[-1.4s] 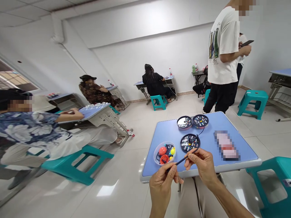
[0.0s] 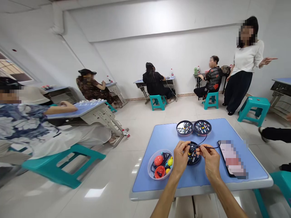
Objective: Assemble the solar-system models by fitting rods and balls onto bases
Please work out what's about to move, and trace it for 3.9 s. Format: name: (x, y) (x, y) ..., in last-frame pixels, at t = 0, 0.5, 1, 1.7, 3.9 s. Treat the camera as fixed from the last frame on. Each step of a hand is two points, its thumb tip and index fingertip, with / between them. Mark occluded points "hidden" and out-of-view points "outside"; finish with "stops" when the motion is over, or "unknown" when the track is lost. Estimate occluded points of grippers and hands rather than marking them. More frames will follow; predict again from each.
black bent rod arm: (205, 147) (206, 150) (212, 160) (213, 157) (204, 157)
left hand: (188, 146)/(192, 143) (189, 145)/(192, 144) (188, 147)/(193, 146) (187, 153)/(193, 152) (135, 167)/(138, 167)
right hand: (200, 146)/(202, 146) (194, 158)/(192, 162) (197, 150)/(193, 151) (198, 151)/(195, 152) (159, 157)/(160, 163)

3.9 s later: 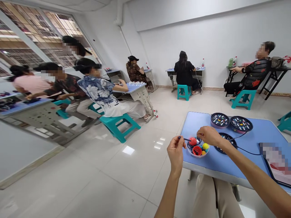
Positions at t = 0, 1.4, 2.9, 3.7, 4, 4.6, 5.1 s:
black connector tube: (184, 139) (203, 170) (217, 157) (214, 162) (213, 160) (216, 155) (220, 155)
thin black bent rod: (199, 135) (225, 157) (239, 153) (238, 158) (237, 158) (239, 154) (244, 155)
left hand: (183, 137)/(183, 138) (196, 171)/(197, 166) (211, 157)/(210, 155) (209, 164)/(206, 160) (207, 163)/(206, 159) (212, 156)/(209, 154) (216, 156)/(214, 152)
right hand: (198, 137)/(197, 142) (223, 154)/(217, 152) (252, 166)/(241, 154) (237, 158)/(231, 159) (235, 160)/(232, 160) (238, 155)/(234, 157) (243, 154)/(239, 156)

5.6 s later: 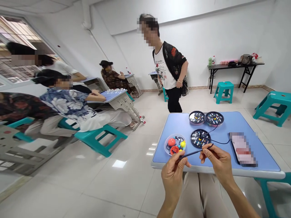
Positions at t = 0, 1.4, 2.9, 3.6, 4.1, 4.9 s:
black connector tube: (187, 155) (206, 157) (200, 132) (200, 136) stops
thin black bent rod: (205, 150) (219, 153) (201, 123) (202, 125) stops
left hand: (185, 157)/(184, 153) (202, 158)/(204, 157) (200, 132)/(202, 131) (200, 139)/(202, 138) (177, 159)/(180, 155) (159, 162)/(161, 160)
right hand: (204, 149)/(202, 151) (214, 155)/(214, 152) (201, 125)/(201, 129) (203, 127)/(203, 130) (174, 146)/(171, 150) (172, 144)/(172, 148)

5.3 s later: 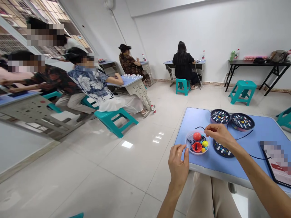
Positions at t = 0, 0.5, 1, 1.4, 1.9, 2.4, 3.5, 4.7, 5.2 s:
thin black bent rod: (202, 128) (211, 136) (217, 132) (219, 138) (219, 145) (223, 148) (242, 170) (250, 166) (248, 166)
black connector tube: hidden hidden (199, 138) (207, 147) (203, 150) (191, 158) (215, 171) (223, 170) (222, 168)
left hand: (186, 149)/(188, 146) (192, 139)/(195, 143) (194, 141)/(197, 142) (205, 149)/(202, 143) (206, 158)/(209, 151) (192, 155)/(195, 152) (211, 176)/(209, 170) (216, 173)/(211, 167) (216, 171)/(212, 166)
right hand: (206, 133)/(205, 136) (213, 140)/(212, 142) (217, 135)/(217, 140) (219, 142)/(216, 145) (217, 151)/(216, 151) (220, 158)/(218, 156) (240, 175)/(236, 174) (251, 170)/(245, 169) (247, 168)/(244, 168)

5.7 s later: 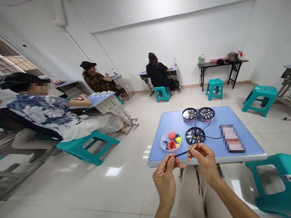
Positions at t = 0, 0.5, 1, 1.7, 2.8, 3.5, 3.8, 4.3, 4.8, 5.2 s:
thin black bent rod: (195, 148) (198, 147) (197, 150) (205, 137) (204, 140) stops
black connector tube: (181, 154) (182, 154) (183, 155) (195, 135) (196, 135) (199, 135) (197, 136) (194, 136) hidden hidden
thin black bent rod: hidden hidden hidden hidden hidden hidden hidden hidden (167, 131) (179, 133)
left hand: (172, 157)/(174, 155) (177, 157)/(178, 155) (179, 158)/(180, 156) (194, 136)/(194, 130) (193, 132)/(196, 134) (193, 132)/(195, 127) (179, 142)/(184, 139) (164, 153)/(168, 149) (162, 150)/(166, 147) (175, 144)/(175, 143)
right hand: (192, 150)/(192, 151) (195, 149)/(195, 150) (194, 150)/(193, 153) (205, 137)/(206, 140) (201, 138)/(197, 138) (208, 139)/(209, 133) (179, 136)/(176, 138) (166, 144)/(165, 145) (168, 133)/(166, 135) (178, 133)/(178, 134)

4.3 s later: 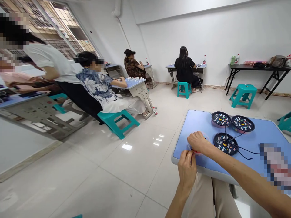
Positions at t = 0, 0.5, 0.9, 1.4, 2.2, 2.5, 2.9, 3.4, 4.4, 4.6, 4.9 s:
thin black bent rod: hidden (199, 132) (218, 139) (219, 144) (219, 146) (220, 146) (221, 145) (222, 144) (212, 132) (209, 131) (219, 133)
left hand: (193, 153)/(197, 151) (192, 150)/(196, 148) (205, 148)/(205, 147) (193, 140)/(198, 139) (196, 137)/(199, 138) (195, 135)/(199, 137) (196, 134)/(201, 136) (200, 135)/(202, 136) (205, 133)/(206, 135) (205, 133)/(207, 135) (200, 135)/(202, 133)
right hand: (193, 144)/(190, 144) (201, 134)/(198, 135) (218, 139)/(215, 140) (220, 142)/(216, 145) (220, 144)/(217, 147) (220, 144)/(217, 147) (221, 142)/(218, 145) (222, 142)/(218, 145) (211, 133)/(208, 136) (207, 132)/(205, 137) (218, 136)/(216, 132)

